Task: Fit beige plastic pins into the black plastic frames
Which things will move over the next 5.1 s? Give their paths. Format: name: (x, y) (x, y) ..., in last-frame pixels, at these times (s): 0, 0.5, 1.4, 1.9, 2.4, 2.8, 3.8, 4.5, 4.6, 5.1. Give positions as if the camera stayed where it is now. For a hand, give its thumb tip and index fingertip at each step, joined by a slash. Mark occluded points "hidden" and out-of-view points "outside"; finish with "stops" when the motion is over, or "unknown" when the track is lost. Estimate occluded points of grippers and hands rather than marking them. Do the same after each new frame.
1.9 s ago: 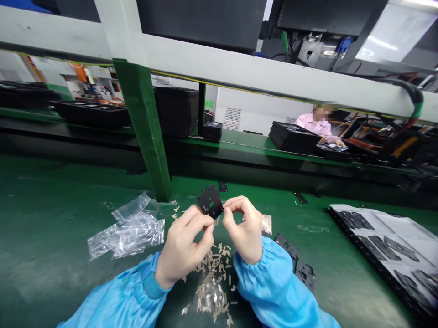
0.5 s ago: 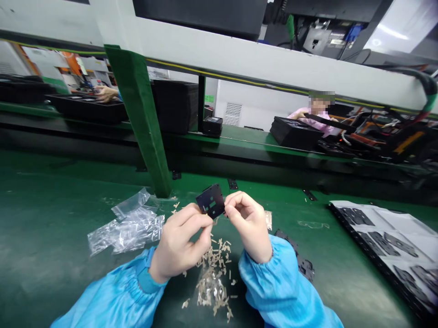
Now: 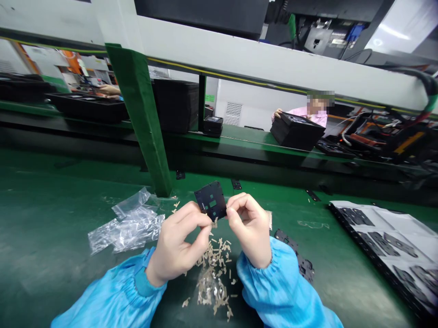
black plastic frame: (211, 201) (211, 202) (212, 207) (215, 211) (220, 212) (225, 212) (226, 213) (236, 184) (238, 186) (263, 191)
small bunch of beige pins: (215, 222) (214, 224) (205, 227) (206, 229) (208, 231) (213, 228) (209, 231) (201, 192) (202, 192) (206, 196)
left hand: (206, 222)/(212, 232) (205, 223)/(212, 233) (198, 222)/(203, 234) (200, 225)/(205, 237) (204, 227)/(208, 239) (212, 230)/(208, 239) (208, 230)/(205, 239) (201, 194)/(200, 200) (201, 193)/(200, 200) (206, 199)/(206, 205)
right hand: (229, 209)/(231, 217) (229, 209)/(229, 217) (233, 217)/(233, 222) (228, 224)/(234, 231) (230, 225)/(230, 231) (233, 224)/(236, 235) (219, 254)/(232, 230) (234, 186)/(237, 190) (234, 184)/(237, 187) (209, 200)/(209, 206)

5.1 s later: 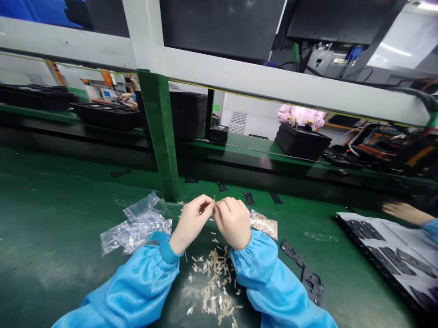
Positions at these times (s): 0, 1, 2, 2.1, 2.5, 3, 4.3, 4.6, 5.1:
black plastic frame: (222, 186) (222, 186) (222, 186) (222, 186) (222, 186) (239, 186) (223, 202) stops
small bunch of beige pins: (214, 202) (217, 210) (218, 215) (219, 217) (212, 203) (211, 201) (222, 220) stops
left hand: (214, 205)/(214, 211) (214, 211)/(214, 218) (216, 217)/(212, 222) (217, 219)/(213, 224) (211, 206)/(208, 212) (210, 201)/(208, 209) (215, 223)/(222, 227) stops
right hand: (217, 206)/(217, 212) (228, 214)/(223, 216) (230, 223)/(220, 225) (229, 222)/(220, 224) (239, 189)/(236, 189) (238, 186)/(241, 183) (236, 213)/(233, 218) stops

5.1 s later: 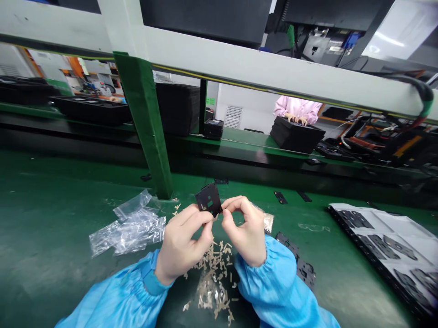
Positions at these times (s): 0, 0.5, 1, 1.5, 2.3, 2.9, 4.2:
black plastic frame: (209, 201) (212, 203) (210, 203) (210, 203) (212, 209) (217, 212) (216, 215)
small bunch of beige pins: (215, 218) (215, 221) (212, 221) (211, 222) (207, 234) (206, 238) (206, 242)
left hand: (207, 219)/(214, 225) (207, 220)/(213, 228) (204, 221)/(210, 229) (203, 221)/(207, 232) (200, 226)/(204, 239) (204, 226)/(202, 238) (203, 231)/(203, 242)
right hand: (227, 211)/(227, 217) (223, 212)/(227, 218) (224, 214)/(228, 219) (225, 218)/(228, 221) (223, 225)/(229, 230) (223, 229)/(227, 240) (226, 247)/(228, 242)

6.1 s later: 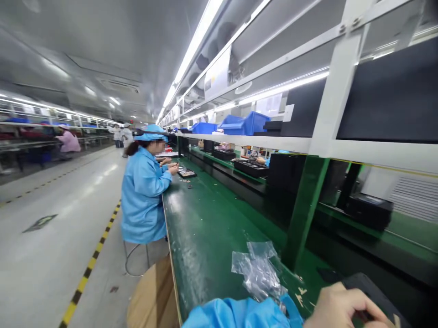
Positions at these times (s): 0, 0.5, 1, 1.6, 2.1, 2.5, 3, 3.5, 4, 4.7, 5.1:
black plastic frame: (373, 296) (388, 311) outside outside outside outside outside outside outside outside outside

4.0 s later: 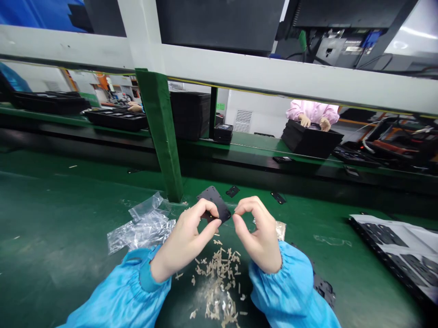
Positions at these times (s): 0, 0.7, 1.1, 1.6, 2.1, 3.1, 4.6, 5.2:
black plastic frame: (214, 206) (212, 212) (209, 212) (209, 212) (209, 214) (211, 212) (223, 217) (225, 215)
left hand: (217, 220)/(216, 222) (214, 227)/(210, 194) (211, 228)/(208, 193) (210, 230)/(211, 197) (208, 232)/(209, 199) (212, 226)/(210, 194) (214, 231)/(209, 202) (221, 230)/(218, 194)
right hand: (238, 214)/(236, 219) (233, 220)/(232, 227) (229, 224)/(227, 231) (230, 221)/(230, 228) (227, 224)/(231, 230) (228, 224)/(232, 232) (227, 235)/(233, 244) (230, 229)/(231, 241)

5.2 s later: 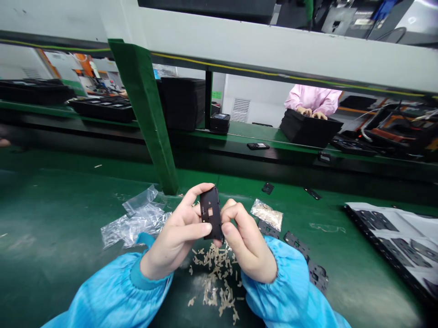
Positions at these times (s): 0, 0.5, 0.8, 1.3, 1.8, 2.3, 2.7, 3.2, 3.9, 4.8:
black plastic frame: (211, 213) (212, 213) (198, 213) (234, 171) (246, 184) stops
small bunch of beige pins: hidden hidden hidden (195, 206) (195, 206) (195, 206) (192, 209) (196, 207) (196, 207) (230, 199)
left hand: (214, 225)/(212, 187) (214, 222)/(211, 189) (207, 223)/(194, 187) (175, 206)/(173, 181) (170, 293)/(181, 263) (194, 257)/(204, 260) (189, 213)/(192, 210) (194, 207)/(193, 209) (191, 207)/(195, 211) (230, 204)/(226, 216)
right hand: (224, 224)/(225, 235) (206, 238)/(216, 222) (224, 231)/(225, 235) (241, 180)/(243, 187) (214, 193)/(217, 192) (195, 208)/(195, 203) (192, 209)/(193, 205) (195, 213)/(196, 208) (196, 204)/(197, 210) (233, 202)/(235, 206)

